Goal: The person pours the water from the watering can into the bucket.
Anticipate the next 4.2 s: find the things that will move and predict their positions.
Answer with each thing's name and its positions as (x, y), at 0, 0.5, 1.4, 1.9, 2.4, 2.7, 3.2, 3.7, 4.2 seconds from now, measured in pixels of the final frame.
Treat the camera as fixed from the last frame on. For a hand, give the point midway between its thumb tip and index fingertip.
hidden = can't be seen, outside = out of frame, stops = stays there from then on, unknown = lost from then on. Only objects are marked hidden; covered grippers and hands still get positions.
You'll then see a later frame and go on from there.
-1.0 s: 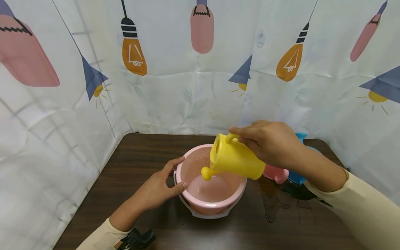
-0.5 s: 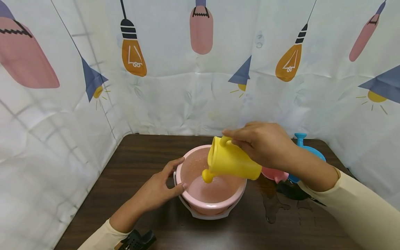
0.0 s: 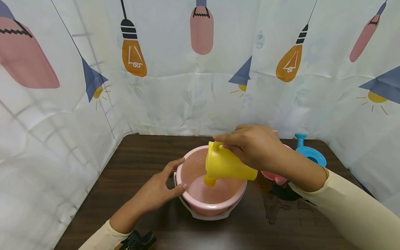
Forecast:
yellow watering can: (230, 164) (227, 166) (229, 164) (239, 160) (247, 157) (252, 157) (260, 159) (267, 158) (261, 152)
right hand: (213, 144) (206, 149) (214, 146) (235, 141) (254, 139) (264, 139) (281, 151) (289, 167) (272, 166)

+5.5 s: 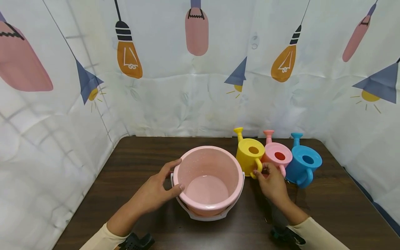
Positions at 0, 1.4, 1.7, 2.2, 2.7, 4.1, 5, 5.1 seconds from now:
pink watering can: (276, 157) (276, 157) (275, 161) (275, 161) (274, 160) (282, 150) (287, 144) (287, 144)
right hand: (253, 171) (269, 170) (277, 169) (283, 174) (280, 176) (294, 166) (310, 152) (311, 152)

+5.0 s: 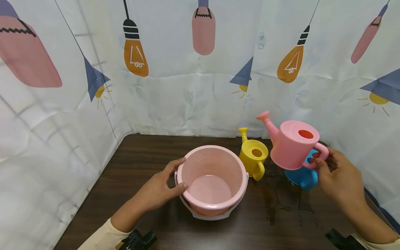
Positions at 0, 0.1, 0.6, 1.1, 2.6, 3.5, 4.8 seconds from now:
pink watering can: (294, 145) (294, 145) (292, 146) (286, 151) (269, 159) (262, 160) (258, 161)
right hand: (316, 154) (317, 154) (318, 152) (312, 151) (295, 153) (284, 152) (276, 151)

